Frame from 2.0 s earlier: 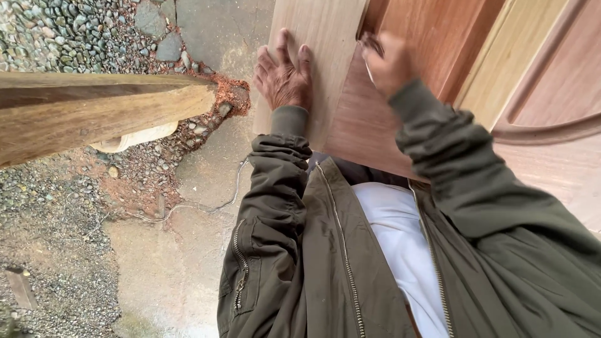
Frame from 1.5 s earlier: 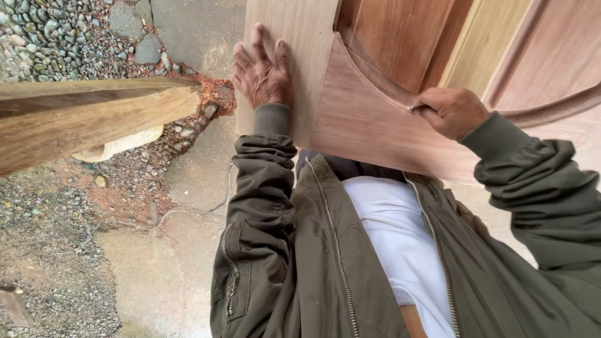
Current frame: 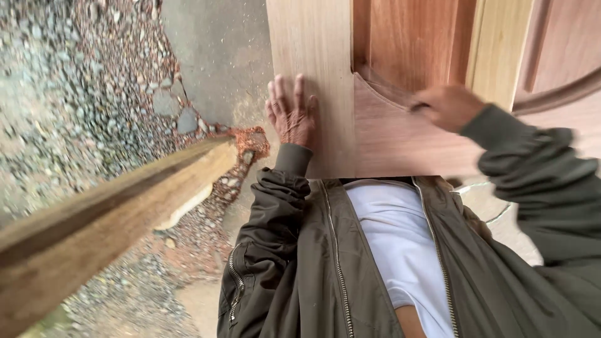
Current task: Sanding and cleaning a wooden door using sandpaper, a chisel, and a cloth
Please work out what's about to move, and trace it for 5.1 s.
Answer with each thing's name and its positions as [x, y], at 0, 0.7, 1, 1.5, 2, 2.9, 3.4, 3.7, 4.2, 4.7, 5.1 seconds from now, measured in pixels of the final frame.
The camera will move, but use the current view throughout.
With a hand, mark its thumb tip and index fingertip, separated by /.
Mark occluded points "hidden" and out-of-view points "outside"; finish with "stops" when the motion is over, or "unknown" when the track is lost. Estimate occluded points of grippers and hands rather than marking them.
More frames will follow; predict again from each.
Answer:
folded brown sandpaper: [417, 106] [467, 158] [504, 170] [502, 177] [492, 164] [377, 97] [356, 74] [354, 67] [351, 42] [379, 76] [360, 81]
left hand: [314, 98]/[300, 73] [419, 157]/[441, 121] [384, 123]/[388, 100] [447, 166]/[429, 164] [360, 75]/[351, 49] [277, 9]/outside outside outside outside outside outside
right hand: [417, 113]/[413, 107] [461, 157]/[465, 166] [497, 168]/[499, 173] [498, 173]/[501, 174] [491, 159]/[491, 159] [381, 102]/[377, 94] [358, 70]/[359, 70] [356, 61]/[357, 60] [354, 38]/[354, 35] [369, 88]/[370, 86] [361, 87]/[360, 80]

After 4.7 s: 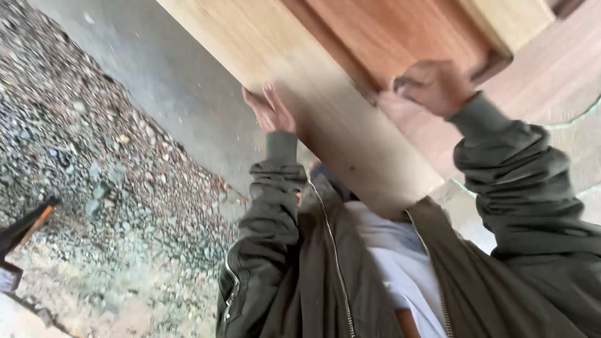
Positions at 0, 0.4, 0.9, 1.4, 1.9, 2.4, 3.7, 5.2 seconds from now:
folded brown sandpaper: [400, 85] [390, 103] [383, 105] [426, 102] [391, 104] [380, 70] [387, 105] [453, 86]
left hand: [266, 87]/[242, 88] [264, 89]/[242, 88] [256, 34]/[222, 22] [254, 34]/[218, 24] [401, 115]/[387, 122] [383, 65]/[373, 77] [383, 108]/[382, 103] [443, 94]/[440, 89]
right hand: [399, 101]/[399, 97] [395, 107]/[390, 103] [389, 110]/[385, 107] [421, 102]/[416, 99] [385, 113]/[397, 96] [401, 155]/[421, 151] [413, 152]/[439, 160] [414, 148]/[440, 156]

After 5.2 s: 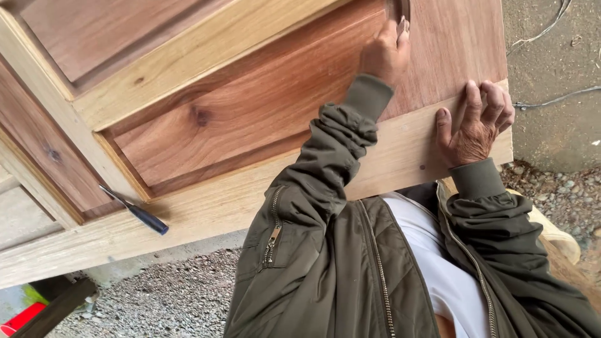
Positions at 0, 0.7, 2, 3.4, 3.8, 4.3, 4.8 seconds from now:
folded brown sandpaper: [403, 25] outside [393, 78] [381, 72] [384, 45] [385, 23] [349, 17]
left hand: [405, 39]/[398, 41] outside/[394, 5] [392, 85]/[381, 92] [375, 78]/[375, 76] [378, 50]/[378, 40] [388, 29]/[377, 23] [348, 19]/[347, 18]
right hand: [443, 111]/[471, 86] [443, 112]/[471, 87] [445, 111]/[472, 87] [458, 109]/[485, 86] [460, 109]/[485, 83] [454, 117]/[478, 91] [453, 115]/[475, 91]

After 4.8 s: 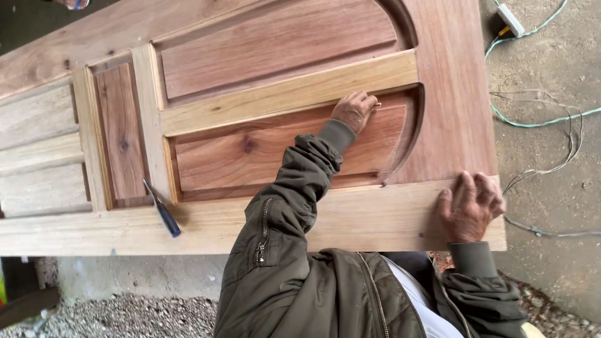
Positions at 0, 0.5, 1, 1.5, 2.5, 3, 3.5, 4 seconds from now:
folded brown sandpaper: [376, 104] [338, 110] [354, 110] [347, 108] [345, 110] [386, 107] [400, 105] [419, 103]
left hand: [375, 106]/[374, 105] [335, 110]/[335, 107] [351, 112]/[350, 106] [352, 109]/[348, 107] [348, 110]/[344, 107] [384, 110]/[385, 107] [392, 112]/[398, 110] [408, 110]/[415, 105]

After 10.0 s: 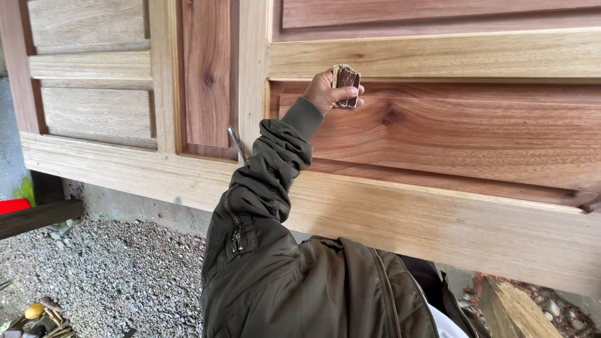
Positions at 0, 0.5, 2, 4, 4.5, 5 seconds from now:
folded brown sandpaper: [347, 86] [374, 100] [364, 126] [382, 90] [595, 107] [537, 99]
left hand: [360, 92]/[354, 80] [370, 103]/[387, 101] [371, 138]/[371, 133] [370, 87]/[379, 89] [576, 94]/[581, 99] [510, 90]/[542, 91]

